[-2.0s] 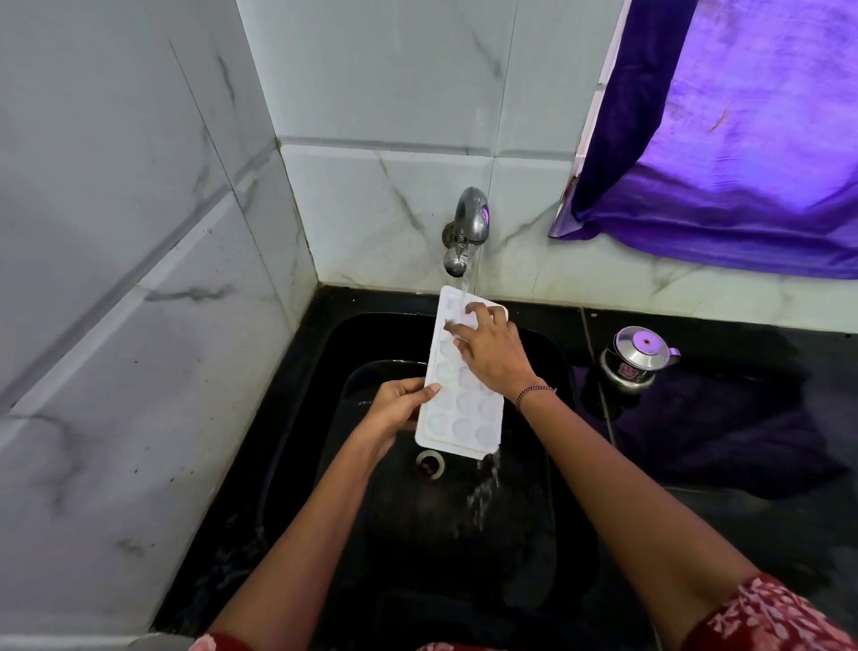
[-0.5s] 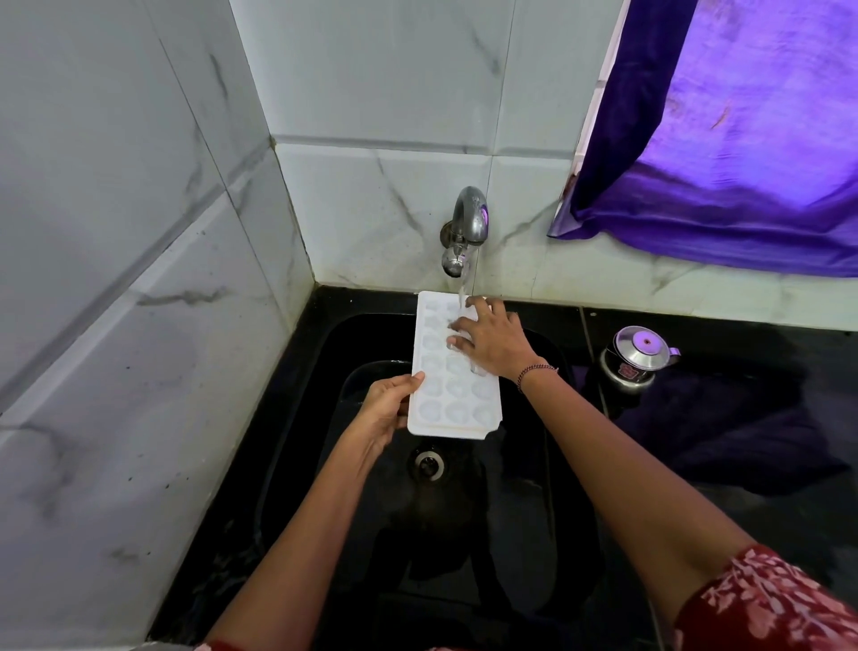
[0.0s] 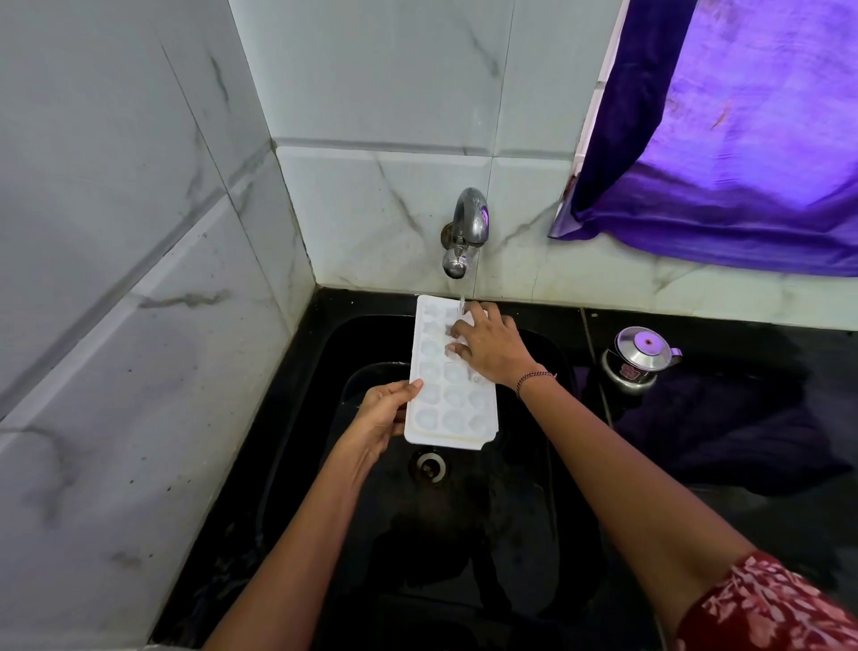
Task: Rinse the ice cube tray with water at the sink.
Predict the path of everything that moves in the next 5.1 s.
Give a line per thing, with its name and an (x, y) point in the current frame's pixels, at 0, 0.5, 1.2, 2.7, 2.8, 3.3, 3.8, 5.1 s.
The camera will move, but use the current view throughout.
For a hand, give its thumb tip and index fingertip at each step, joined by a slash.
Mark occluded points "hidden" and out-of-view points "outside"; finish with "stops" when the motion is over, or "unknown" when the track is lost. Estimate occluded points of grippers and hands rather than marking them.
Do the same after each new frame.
white ice cube tray: (453, 372) (457, 373) (439, 365) (440, 396) (440, 397) (446, 395) (454, 386) (462, 385)
left hand: (420, 384)/(429, 388) (426, 387)/(435, 388) (410, 384)/(419, 385) (408, 418)/(416, 413) (409, 421)/(418, 414) (415, 418)/(424, 411) (424, 409)/(433, 404) (429, 405)/(438, 400)
right hand: (450, 342)/(455, 327) (457, 341)/(456, 331) (457, 333)/(455, 325) (461, 344)/(454, 328) (461, 343)/(458, 327) (468, 345)/(460, 330) (473, 333)/(459, 319) (461, 330)/(465, 320)

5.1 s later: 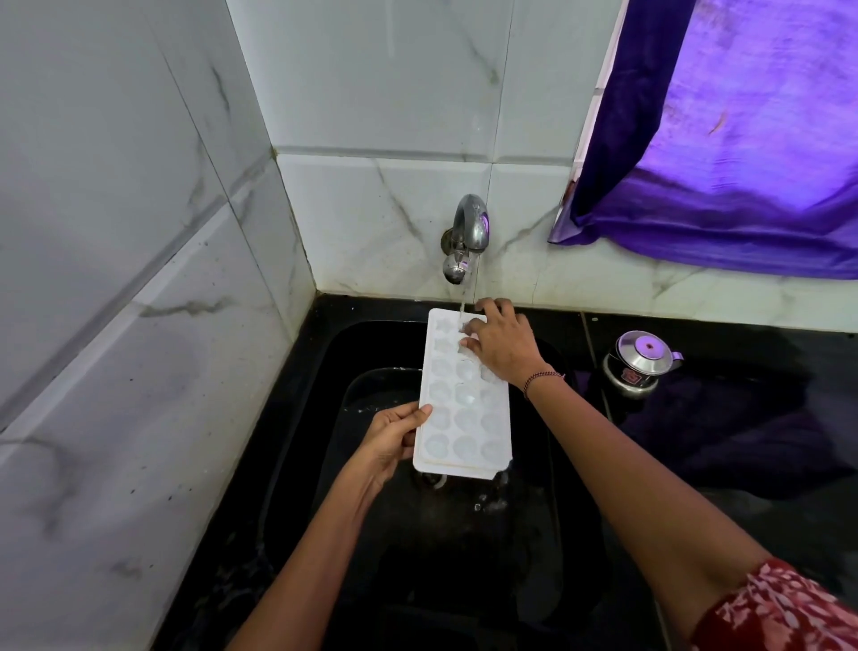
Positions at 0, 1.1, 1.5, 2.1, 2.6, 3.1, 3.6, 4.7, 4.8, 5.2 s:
white ice cube tray: (464, 391) (479, 390) (476, 392) (483, 399) (476, 376) (476, 372) (457, 367) (432, 341) (436, 341) (458, 323)
left hand: (431, 411)/(440, 406) (446, 410)/(457, 406) (445, 411)/(455, 407) (450, 415)/(458, 411) (445, 394)/(455, 391) (448, 378)/(456, 384) (450, 329)/(449, 322) (388, 392)/(391, 379) (396, 394)/(398, 379) (418, 387)/(418, 368)
right hand: (462, 336)/(466, 326) (462, 333)/(459, 322) (457, 338)/(459, 328) (461, 335)/(474, 319) (443, 387)/(443, 343) (474, 428)/(449, 379) (463, 350)/(477, 326) (477, 281)/(486, 274) (481, 281)/(494, 261) (408, 384)/(421, 339)

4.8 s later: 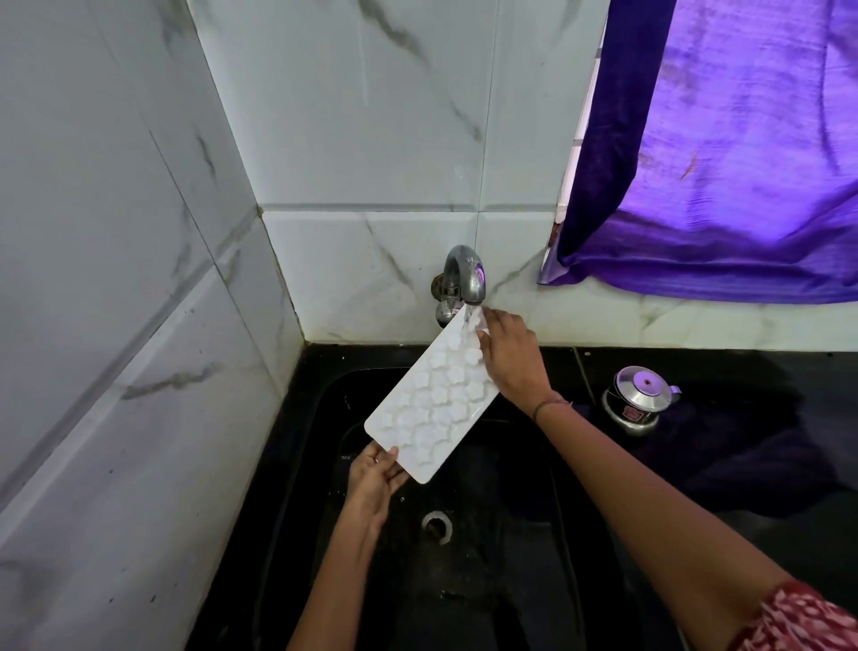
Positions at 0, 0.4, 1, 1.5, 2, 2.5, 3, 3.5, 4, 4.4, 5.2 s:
white ice cube tray: (436, 392) (457, 372) (459, 376) (426, 375) (437, 393) (427, 391) (421, 397) (436, 397) (416, 379) (424, 370) (439, 394)
left hand: (397, 451)/(398, 434) (421, 442)/(418, 421) (420, 433)/(413, 412) (403, 440)/(395, 421) (412, 458)/(404, 440) (403, 458)/(396, 440) (398, 466)/(393, 449) (413, 467)/(408, 450) (415, 455)/(409, 437) (429, 447)/(427, 433) (407, 462)/(399, 439)
right hand: (478, 329)/(488, 308) (410, 443)/(420, 392) (445, 393)/(454, 380) (435, 464)/(414, 428) (481, 362)/(488, 355) (458, 382)/(462, 372) (461, 368)/(466, 354) (461, 380)/(474, 332) (433, 377)/(451, 333) (436, 455)/(460, 401) (491, 331)/(505, 324)

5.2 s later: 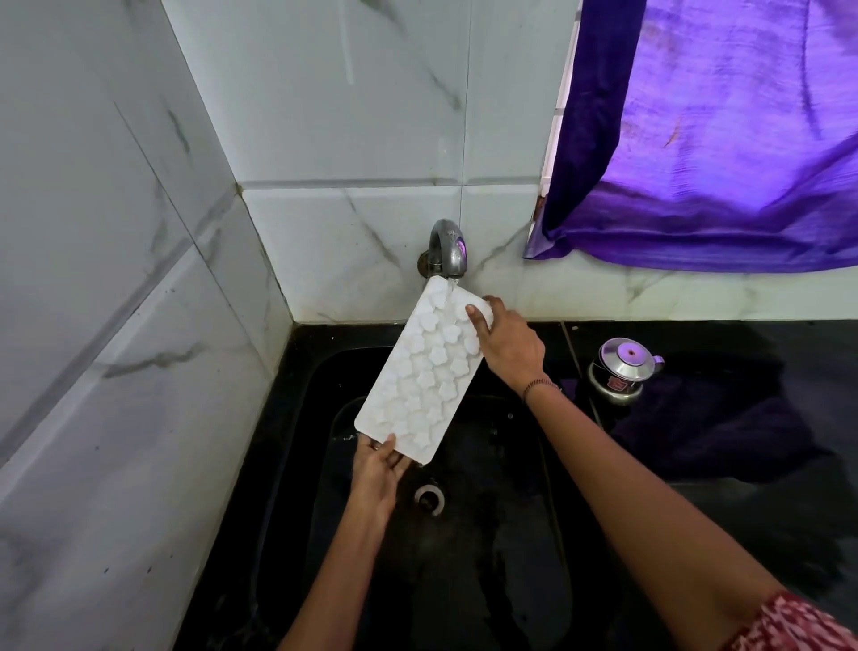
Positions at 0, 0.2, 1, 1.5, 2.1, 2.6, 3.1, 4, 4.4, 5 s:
white ice cube tray: (425, 369) (426, 372) (435, 378) (471, 366) (446, 367) (409, 378) (417, 395) (433, 395) (430, 396) (486, 430)
left hand: (395, 436)/(387, 414) (383, 435)/(377, 418) (360, 384)/(385, 378) (388, 383)/(408, 371) (367, 376)/(390, 370) (323, 389)/(347, 386) (336, 398)/(362, 396) (374, 405)/(369, 391) (363, 412)/(354, 397) (414, 424)/(398, 420)
right hand: (474, 305)/(489, 299) (491, 299)/(490, 323) (503, 338)/(508, 318) (390, 402)/(389, 363) (430, 364)/(446, 329) (454, 348)/(458, 313) (423, 281)/(429, 293) (499, 382)/(511, 376) (502, 400)/(521, 394) (562, 425)/(573, 415)

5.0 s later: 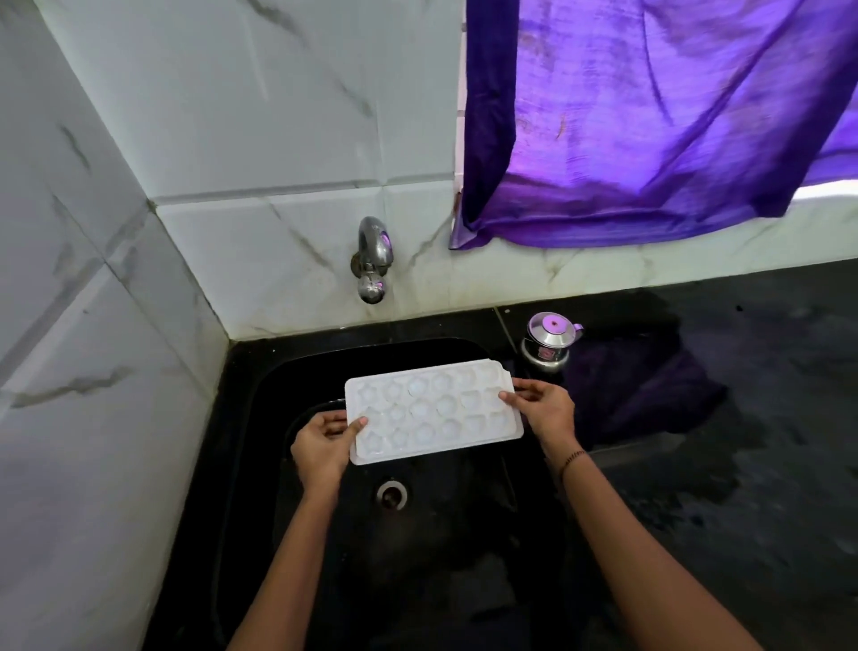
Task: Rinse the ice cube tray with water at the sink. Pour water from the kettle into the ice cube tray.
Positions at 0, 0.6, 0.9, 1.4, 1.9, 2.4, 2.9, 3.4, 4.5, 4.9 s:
white ice cube tray: (433, 411) (580, 418) (595, 416) stops
small steel kettle: (550, 341) (550, 341) (550, 341) (550, 341) (550, 341) (549, 338) (564, 327) (590, 355) (590, 369) (589, 368)
left hand: (363, 417)/(347, 416) (502, 436)/(497, 426) (522, 440)/(515, 429) (519, 432)/(514, 421) (508, 381)/(489, 378) (527, 326)/(534, 331) (538, 310)/(547, 313) (537, 364)/(533, 355) (535, 424)/(518, 399) (536, 424)/(518, 400)
right hand: (501, 395)/(509, 385) (640, 400)/(644, 396) (649, 398)/(651, 394) (646, 396)/(648, 392) (644, 334)/(642, 334) (556, 318)/(572, 332) (571, 305)/(593, 319) (601, 326)/(631, 347) (583, 341)/(616, 358) (581, 342)/(608, 358)

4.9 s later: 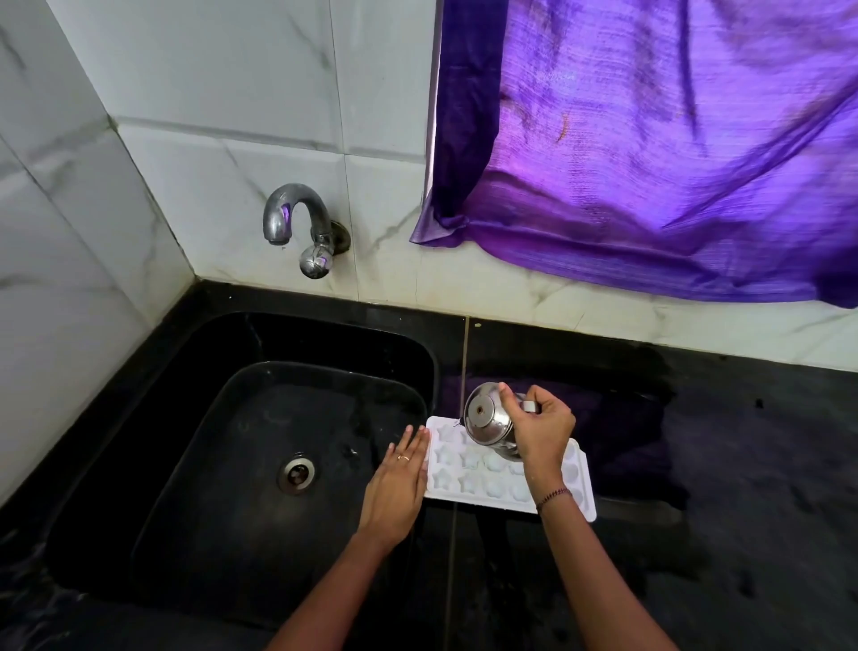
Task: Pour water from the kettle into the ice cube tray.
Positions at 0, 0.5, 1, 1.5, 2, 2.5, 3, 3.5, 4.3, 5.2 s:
small steel kettle: (499, 420) (504, 417) (528, 422) (530, 427) (527, 426) (542, 431) (558, 445) (555, 433) (589, 441) (590, 434)
right hand: (503, 388)/(522, 417) (513, 382)/(534, 414) (542, 388)/(562, 421) (540, 390)/(562, 424) (535, 391)/(554, 422) (559, 398)/(584, 435) (570, 407)/(594, 445) (562, 397)/(581, 434) (610, 402)/(629, 441) (596, 399)/(614, 437)

